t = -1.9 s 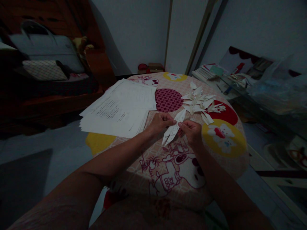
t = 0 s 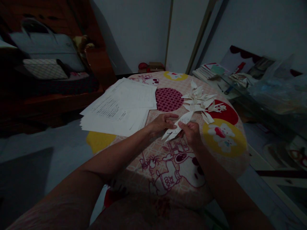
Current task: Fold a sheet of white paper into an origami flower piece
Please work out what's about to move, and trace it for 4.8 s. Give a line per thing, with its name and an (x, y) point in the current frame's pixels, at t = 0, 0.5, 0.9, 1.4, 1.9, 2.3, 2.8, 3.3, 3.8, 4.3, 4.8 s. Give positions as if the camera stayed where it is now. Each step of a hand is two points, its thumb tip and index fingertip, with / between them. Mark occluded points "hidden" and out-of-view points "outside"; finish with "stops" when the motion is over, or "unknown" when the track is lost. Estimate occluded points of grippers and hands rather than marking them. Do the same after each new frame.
folded white paper origami piece: (178, 125) (185, 122) (189, 120) (195, 118) (187, 120) (199, 117) (191, 119) (181, 118) (174, 125) (178, 131) (179, 131)
left hand: (177, 128)/(179, 118) (178, 130)/(179, 127) (177, 129)/(178, 125) (175, 125)/(177, 123) (183, 127)/(178, 132) (179, 126)/(175, 131) (179, 120)/(175, 125) (181, 119)/(174, 125) (174, 124)/(171, 125) (180, 125)/(175, 127) (182, 123)/(176, 125)
right hand: (178, 122)/(180, 131) (185, 119)/(185, 129) (188, 117)/(188, 127) (195, 116)/(194, 124) (187, 118)/(186, 126) (199, 115)/(196, 123) (191, 117)/(189, 124) (182, 119)/(179, 122) (182, 123)/(179, 125) (178, 128)/(178, 130) (178, 127)/(178, 128)

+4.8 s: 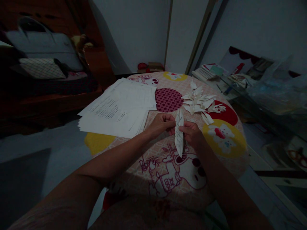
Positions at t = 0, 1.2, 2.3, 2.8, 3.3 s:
folded white paper origami piece: (179, 132) (180, 133) (180, 136) (178, 140) (184, 129)
left hand: (182, 123)/(176, 126) (179, 121)/(175, 127) (179, 122)/(172, 124) (168, 110)/(165, 112) (179, 139)/(184, 133)
right hand: (178, 128)/(178, 129) (178, 127)/(178, 129) (176, 130)/(175, 132) (174, 133)/(174, 135) (185, 121)/(185, 123)

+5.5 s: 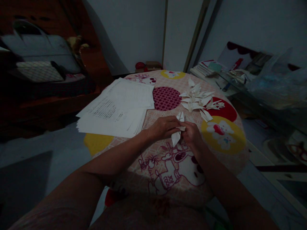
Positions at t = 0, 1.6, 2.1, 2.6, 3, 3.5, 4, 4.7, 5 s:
folded white paper origami piece: (177, 130) (174, 127) (174, 128) (173, 128) (173, 128) (174, 130) (173, 128) stops
left hand: (180, 130)/(179, 130) (177, 128)/(174, 125) (176, 128)/(175, 125) (175, 126)/(172, 126) (176, 127)/(173, 127) (178, 129)/(173, 129) (173, 124)/(170, 126) stops

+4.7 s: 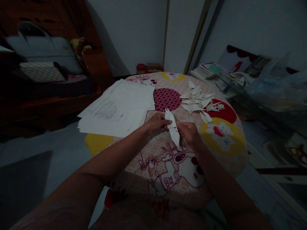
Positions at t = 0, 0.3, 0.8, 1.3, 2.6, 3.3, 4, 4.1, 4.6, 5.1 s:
left hand: (173, 123)/(170, 125) (174, 124)/(171, 126) (175, 129)/(172, 128) (178, 126)/(171, 129) (176, 125)/(174, 126) (177, 126)/(171, 127) (175, 125)/(177, 121) (174, 121)/(177, 121) (175, 123)/(174, 125) (175, 123)/(173, 126)
right hand: (176, 122)/(176, 131) (174, 126)/(176, 132) (174, 126)/(176, 133) (177, 122)/(179, 129) (178, 124)/(179, 124) (177, 126)/(176, 123) (179, 125)/(179, 123) (181, 125)/(179, 124) (182, 127)/(177, 128) (178, 125)/(178, 123)

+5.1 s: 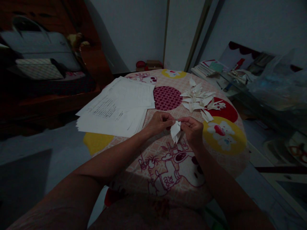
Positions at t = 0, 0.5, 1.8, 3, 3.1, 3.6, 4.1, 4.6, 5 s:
folded white paper origami piece: (176, 130) (175, 130) (174, 131) (173, 127) (173, 127) (173, 127) (177, 127) (176, 123) (175, 124)
left hand: (176, 122)/(174, 125) (175, 121)/(172, 125) (176, 122)/(171, 126) (175, 116)/(171, 123) (175, 116)/(170, 122) (174, 115)/(169, 123) (173, 121)/(173, 117) (172, 119)/(170, 117) (171, 120)/(171, 118)
right hand: (179, 124)/(178, 122) (181, 120)/(178, 121) (175, 126)/(176, 131) (172, 129)/(172, 132) (171, 129)/(172, 133) (171, 128)/(172, 133) (178, 122)/(177, 129) (181, 121)/(178, 121) (180, 123)/(178, 120)

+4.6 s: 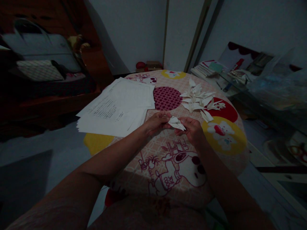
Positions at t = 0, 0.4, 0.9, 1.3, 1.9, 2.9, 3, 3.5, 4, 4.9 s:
folded white paper origami piece: (176, 123) (175, 124) (173, 125) (170, 128) (169, 128) (177, 117) (177, 117) (178, 117) (175, 121) (172, 128)
left hand: (172, 119)/(170, 117) (171, 120)/(171, 118) (171, 119)/(172, 118) (172, 120)/(173, 121) (170, 120)/(171, 120) (176, 118)/(175, 121) (175, 117)/(175, 121) (178, 118)/(175, 121) (177, 125)/(175, 123) (169, 129)/(171, 126)
right hand: (180, 121)/(178, 121) (180, 123)/(178, 120) (177, 127)/(175, 122) (175, 127)/(171, 124) (175, 128)/(171, 126) (180, 125)/(175, 123) (180, 124)/(176, 123) (181, 125)/(177, 128) (180, 125)/(179, 131) (178, 128)/(179, 132)

